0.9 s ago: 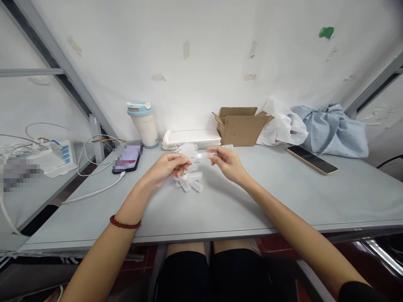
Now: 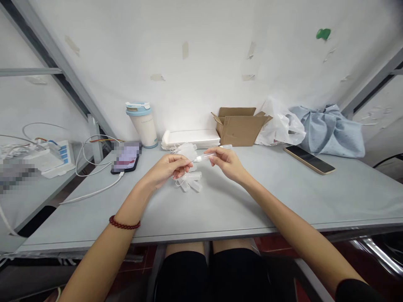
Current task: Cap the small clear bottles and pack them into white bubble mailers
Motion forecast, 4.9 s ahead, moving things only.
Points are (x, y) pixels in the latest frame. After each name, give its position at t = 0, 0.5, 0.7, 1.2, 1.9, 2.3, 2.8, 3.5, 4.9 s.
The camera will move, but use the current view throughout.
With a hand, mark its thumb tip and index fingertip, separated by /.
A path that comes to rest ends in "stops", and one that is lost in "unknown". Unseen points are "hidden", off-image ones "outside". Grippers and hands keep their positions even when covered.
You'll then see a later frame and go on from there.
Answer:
small clear bottle with white cap: (203, 158) (203, 157) (202, 157) (203, 157) (203, 157) (203, 157) (201, 159) (201, 157) (197, 163)
right hand: (209, 157)/(204, 155) (210, 155)/(204, 154) (210, 156)/(204, 154) (210, 155)/(205, 154) (210, 155)/(205, 155) (210, 155)/(205, 154) (210, 158)/(204, 156) (211, 156)/(205, 153) (205, 164)/(200, 161)

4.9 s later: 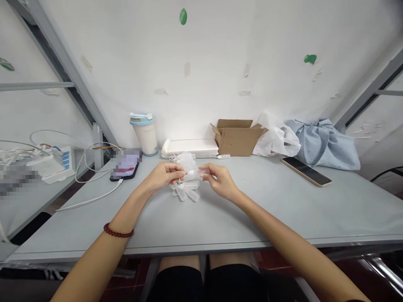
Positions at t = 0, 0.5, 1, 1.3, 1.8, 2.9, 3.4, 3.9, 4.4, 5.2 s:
small clear bottle with white cap: (195, 173) (184, 161) (183, 166) (184, 166) hidden hidden hidden hidden hidden hidden
small clear bottle with white cap: (224, 157) (224, 157) (224, 157) (224, 159) (223, 159) (205, 169) (205, 169) (204, 169) (204, 170) (203, 175)
left hand: (187, 173)/(185, 176) (177, 161)/(173, 167) (177, 165)/(175, 167) (176, 163)/(173, 167) (178, 160)/(178, 163) (190, 167)/(188, 175) (191, 168)/(189, 177) (190, 168)/(189, 178) (191, 169)/(190, 177) (193, 177)/(190, 187)
right hand: (202, 174)/(198, 171) (212, 161)/(212, 157) (225, 163)/(219, 155) (225, 163)/(222, 156) (222, 157)/(220, 162) (202, 168)/(200, 170) (202, 168)/(200, 170) (202, 168)/(200, 170) (202, 168)/(200, 171) (202, 175)/(199, 178)

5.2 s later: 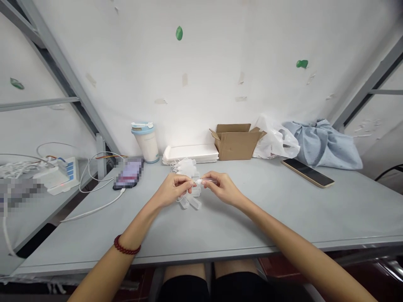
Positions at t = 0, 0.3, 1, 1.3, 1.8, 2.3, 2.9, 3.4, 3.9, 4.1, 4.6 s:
small clear bottle with white cap: (203, 181) (203, 182) (202, 179) (198, 185) (198, 186) (185, 174) (182, 169) hidden hidden hidden hidden
white bubble mailer: (191, 151) (191, 151) (191, 151) (191, 151) (191, 151) (191, 151) (186, 151) (186, 152) (195, 163) (196, 161) (230, 167)
left hand: (194, 184)/(191, 194) (194, 184)/(193, 193) (188, 179)/(188, 187) (190, 184)/(185, 192) (188, 186)/(183, 193) (174, 173)/(170, 181) (171, 170)/(173, 174) (172, 166)/(173, 172) (167, 166)/(167, 169) (172, 161)/(174, 166) (209, 166)/(208, 172)
right hand: (202, 181)/(200, 184) (202, 183)/(200, 184) (201, 180)/(198, 181) (199, 185)/(195, 186) (197, 188)/(194, 188) (204, 179)/(202, 182) (204, 153)/(203, 157) (207, 150)/(202, 152) (218, 171)/(214, 173) (222, 169)/(215, 172) (214, 179)/(217, 152)

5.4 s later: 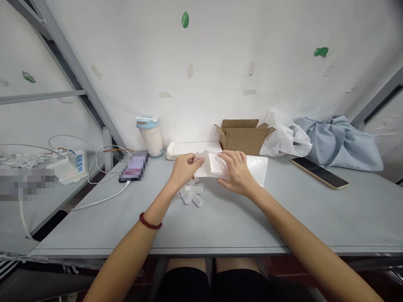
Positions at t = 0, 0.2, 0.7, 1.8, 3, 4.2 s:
white bubble mailer: (232, 168) (233, 164) (237, 165) (238, 167) (236, 166) (244, 165)
bunch of small clear bottles: hidden (189, 171) (187, 168) (177, 148) (196, 157) hidden
left hand: (206, 158)/(202, 165) (193, 153)/(193, 159) (191, 167)/(192, 164) (180, 143)/(178, 142) (190, 149)/(187, 151) (205, 181)/(210, 173)
right hand: (220, 176)/(216, 155) (223, 170)/(221, 155) (226, 169)/(223, 155) (226, 169)/(223, 156) (221, 169)/(221, 156) (229, 164)/(229, 153)

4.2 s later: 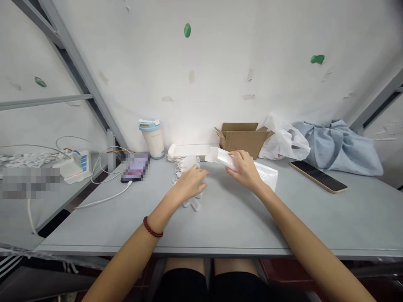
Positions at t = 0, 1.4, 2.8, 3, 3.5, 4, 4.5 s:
white bubble mailer: (243, 168) (235, 173) (237, 170) (238, 170) (236, 172) stops
bunch of small clear bottles: (197, 180) (199, 165) hidden hidden hidden hidden hidden
bunch of small clear bottles: hidden hidden (191, 164) (193, 168) (181, 164) (199, 166) (200, 164)
left hand: (204, 183)/(210, 175) (201, 161)/(201, 163) (194, 165)/(195, 155) (194, 163)/(197, 160) (178, 145)/(181, 142) (197, 155)/(198, 149) (192, 153)/(190, 145)
right hand: (229, 167)/(228, 156) (220, 173)/(218, 162) (227, 171)/(222, 159) (227, 171)/(223, 159) (224, 174)/(219, 161) (219, 176)/(214, 163) (220, 174)/(216, 162)

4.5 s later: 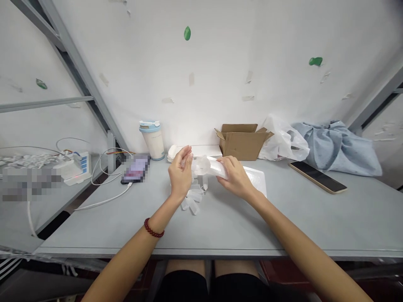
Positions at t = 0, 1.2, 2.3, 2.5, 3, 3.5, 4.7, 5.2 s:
white bubble mailer: (233, 174) (235, 172) (236, 182) (240, 183) (242, 177) (224, 171) (225, 170) (219, 174)
bunch of small clear bottles: (200, 165) (207, 161) hidden hidden hidden hidden hidden hidden
left hand: (192, 154)/(190, 146) (203, 164)/(207, 168) (209, 173)/(206, 180) (211, 176)/(209, 181) (204, 178)/(210, 168) (212, 171)/(208, 180) (218, 173)/(218, 178) (210, 167)/(210, 174)
right hand: (220, 176)/(216, 163) (224, 172)/(220, 160) (213, 186)/(214, 167) (220, 183)/(215, 167) (226, 175)/(221, 161) (225, 179)/(222, 155) (222, 173)/(223, 155) (224, 172)/(214, 167)

